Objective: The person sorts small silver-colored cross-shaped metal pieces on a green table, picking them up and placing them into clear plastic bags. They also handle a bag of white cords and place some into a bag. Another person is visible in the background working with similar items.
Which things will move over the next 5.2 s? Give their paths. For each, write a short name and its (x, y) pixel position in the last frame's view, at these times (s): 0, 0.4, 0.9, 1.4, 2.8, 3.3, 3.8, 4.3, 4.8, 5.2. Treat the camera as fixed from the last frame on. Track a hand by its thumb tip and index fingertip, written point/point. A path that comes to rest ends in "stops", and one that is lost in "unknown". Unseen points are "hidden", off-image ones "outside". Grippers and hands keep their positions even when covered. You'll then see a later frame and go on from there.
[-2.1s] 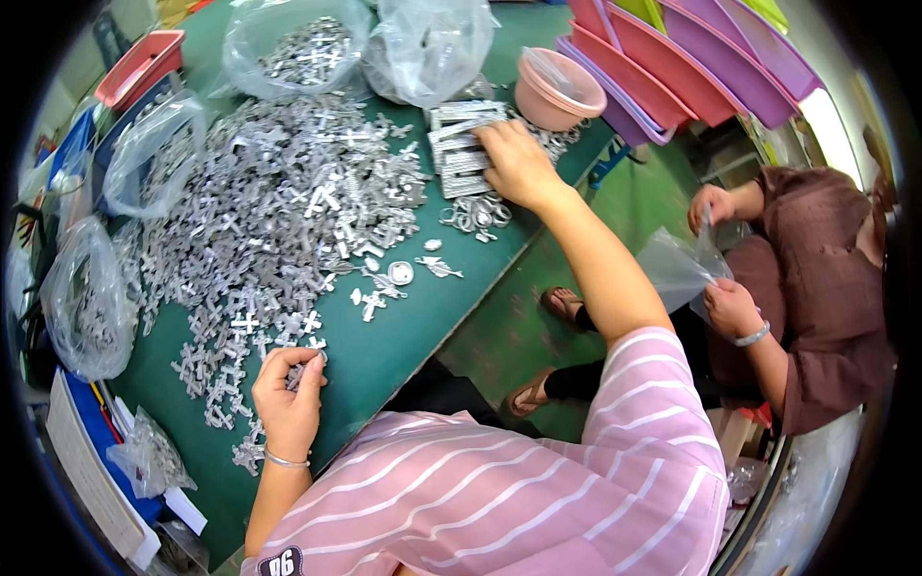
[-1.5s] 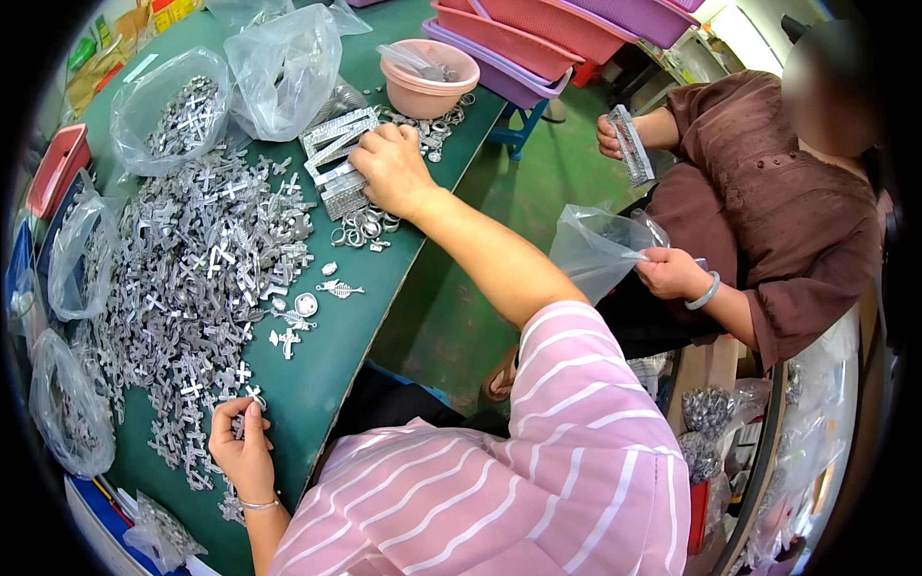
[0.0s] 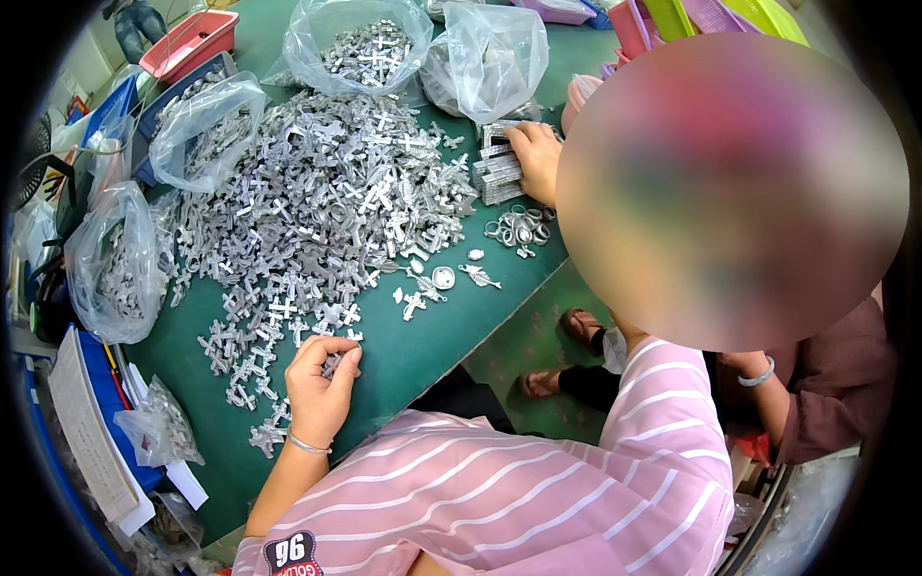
large stack of rectangular metal frames: (498, 173) (502, 174) (553, 136) (684, 229) hidden hidden hidden hidden hidden hidden
small stack of rectangular metal frames: (498, 135) (498, 135) (498, 135) (498, 135) (498, 135) (519, 143) (516, 145) (502, 136) (592, 210) (697, 295)
right hand: (527, 161)/(509, 136) (533, 166)/(515, 141) (546, 121)/(542, 108) (675, 249)/(670, 247) (628, 282)/(628, 286) (549, 154)/(527, 122) (532, 147)/(511, 109) (528, 131)/(514, 108) (624, 205)/(616, 170) (672, 213)/(667, 198)

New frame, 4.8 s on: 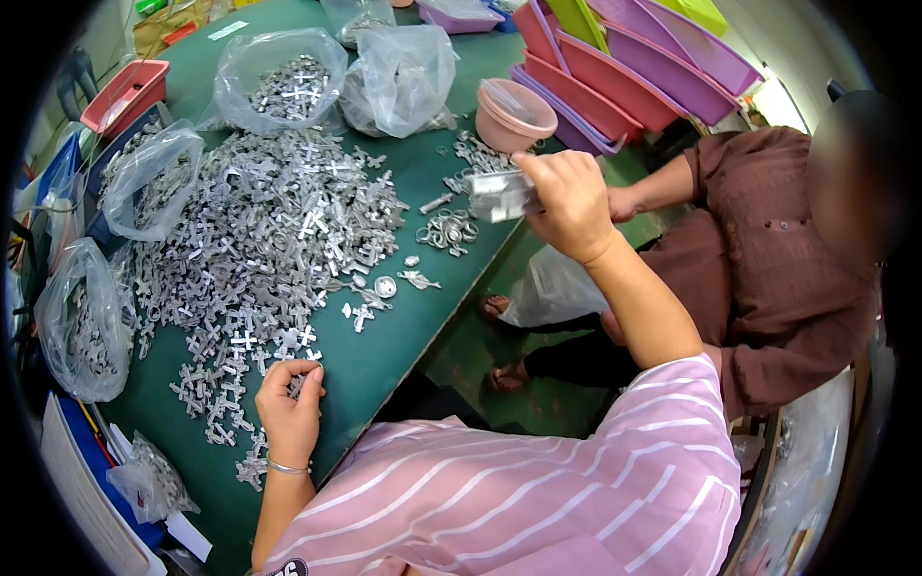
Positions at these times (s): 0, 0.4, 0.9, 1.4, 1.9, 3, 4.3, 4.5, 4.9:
small stack of rectangular metal frames: (503, 196) (627, 256) (589, 273) hidden hidden hidden hidden hidden hidden
handful of silver crosses: (295, 384) (299, 379) (294, 382) (296, 383) (240, 397) hidden (218, 404) (218, 403) (189, 422)
left hand: (316, 372)/(315, 371) (319, 367)/(317, 367) (315, 370)/(314, 369) (316, 371)/(314, 369) (253, 377)/(255, 370) unknown
right hand: (537, 188)/(522, 158) (590, 189)/(583, 176) (566, 260)/(562, 260) (570, 234)/(578, 241) (473, 273)/(475, 262) (359, 354)/(357, 335) (326, 339)/(316, 331) (323, 369)/(311, 356) (319, 339)/(299, 321)

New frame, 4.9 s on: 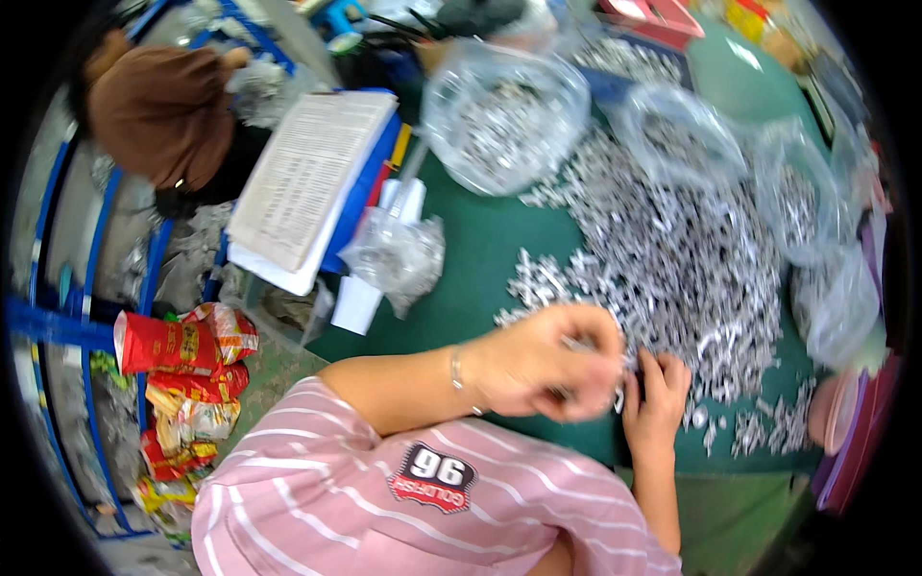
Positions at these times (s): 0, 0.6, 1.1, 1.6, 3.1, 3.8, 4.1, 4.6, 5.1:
handful of silver crosses: (573, 360) hidden (371, 495) (254, 106) (253, 217) hidden hidden hidden hidden
right hand: (632, 375)/(642, 353) (652, 369)/(657, 359) (658, 369)/(661, 362) (444, 416)/(420, 399) (446, 415)/(420, 392) (438, 409)/(416, 390) stops

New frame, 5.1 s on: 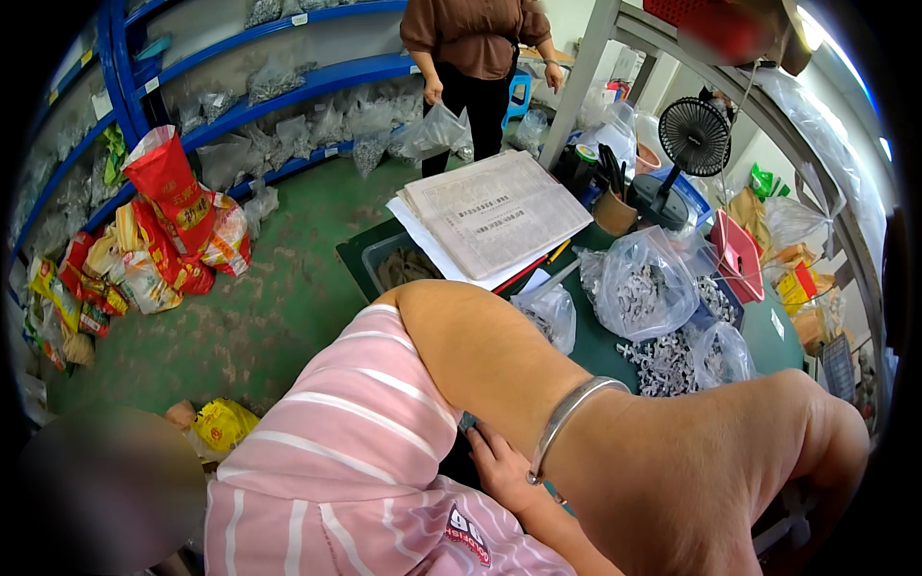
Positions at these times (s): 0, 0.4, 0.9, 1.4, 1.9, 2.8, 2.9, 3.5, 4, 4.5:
handful of silver crosses: (791, 520) (712, 448) (612, 366) (576, 432) (591, 450) hidden hidden hidden hidden hidden
right hand: (473, 458)/(473, 435) (475, 463)/(475, 441) (477, 460)/(477, 441) (483, 472)/(484, 454) (484, 475)/(484, 459) (619, 433)/(625, 409) (624, 414)/(630, 388) (604, 141)/(602, 142) (628, 145)/(621, 139) (683, 390)/(679, 373)

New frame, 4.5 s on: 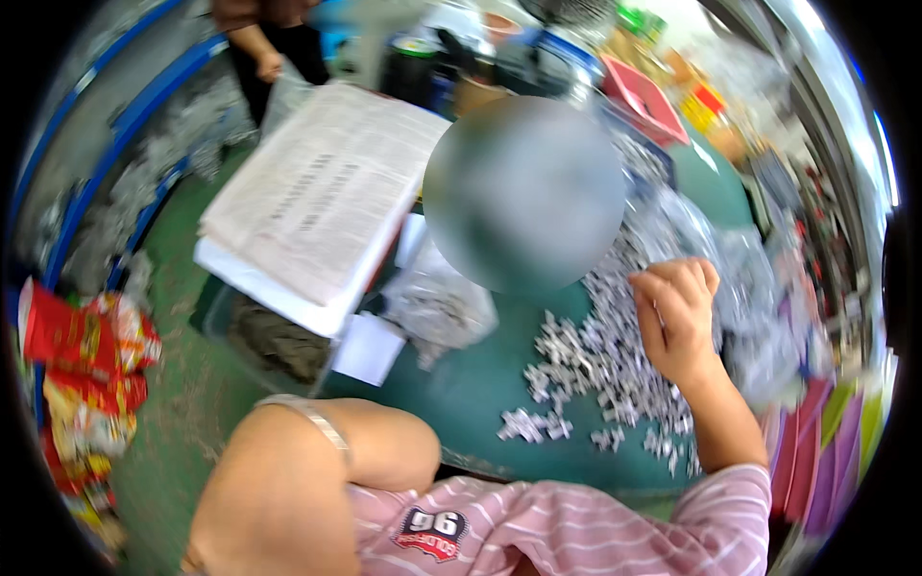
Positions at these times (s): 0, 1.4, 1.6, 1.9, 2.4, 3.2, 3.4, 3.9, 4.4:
handful of silver crosses: hidden hidden hidden hidden (588, 389) (562, 363) (559, 363) (557, 359) (551, 316)
small silver metal piece: hidden hidden hidden (674, 345) (724, 418) hidden hidden hidden hidden
right hand: (649, 302)/(639, 288) (626, 449)/(634, 442) (666, 405)/(673, 397) (674, 349)/(678, 348) (725, 420)/(727, 414) (692, 441)/(695, 433) (648, 442)/(659, 431) (643, 443)/(650, 436) (601, 423)/(609, 412)

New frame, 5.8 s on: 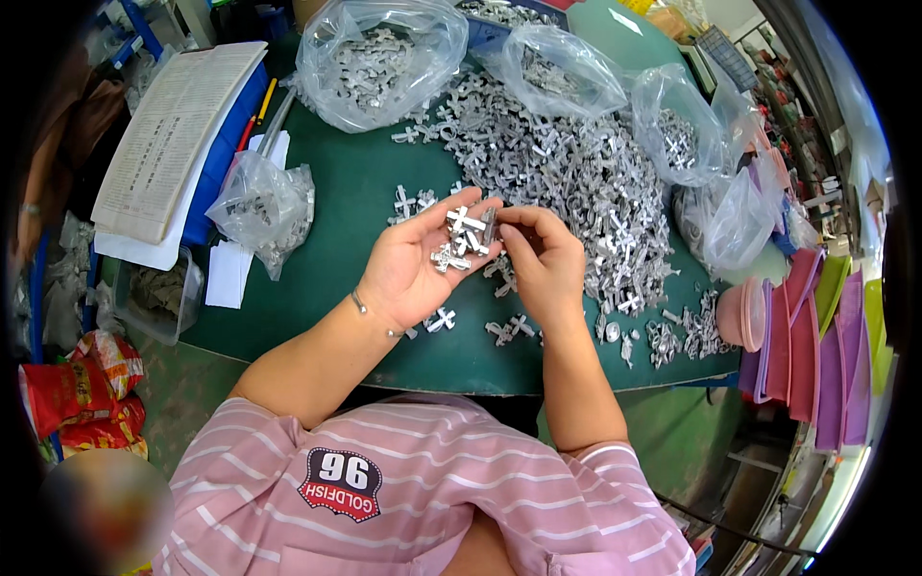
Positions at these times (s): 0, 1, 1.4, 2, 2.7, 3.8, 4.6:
handful of silver crosses: (460, 239) (452, 238) (437, 253) (443, 245) (427, 242) (403, 237) (408, 236)
silver cross: (488, 226) (513, 224) hidden hidden hidden hidden hidden
silver cross: (464, 220) (451, 220) (443, 209) (487, 183) hidden hidden hidden
silver cross: hidden hidden hidden hidden hidden (522, 327) (533, 291)
left hand: (444, 201)/(478, 193) (419, 190)/(472, 188) (412, 184)/(469, 182) (401, 179)/(468, 176) (397, 179)/(455, 170) (400, 184)/(415, 176) (407, 186)/(426, 179)
right hand: (505, 227)/(504, 212) (521, 230)/(519, 204) (466, 230)/(457, 206) (506, 179)/(489, 182) (483, 216)/(480, 204) (530, 343)/(527, 321) (544, 302)/(547, 292)

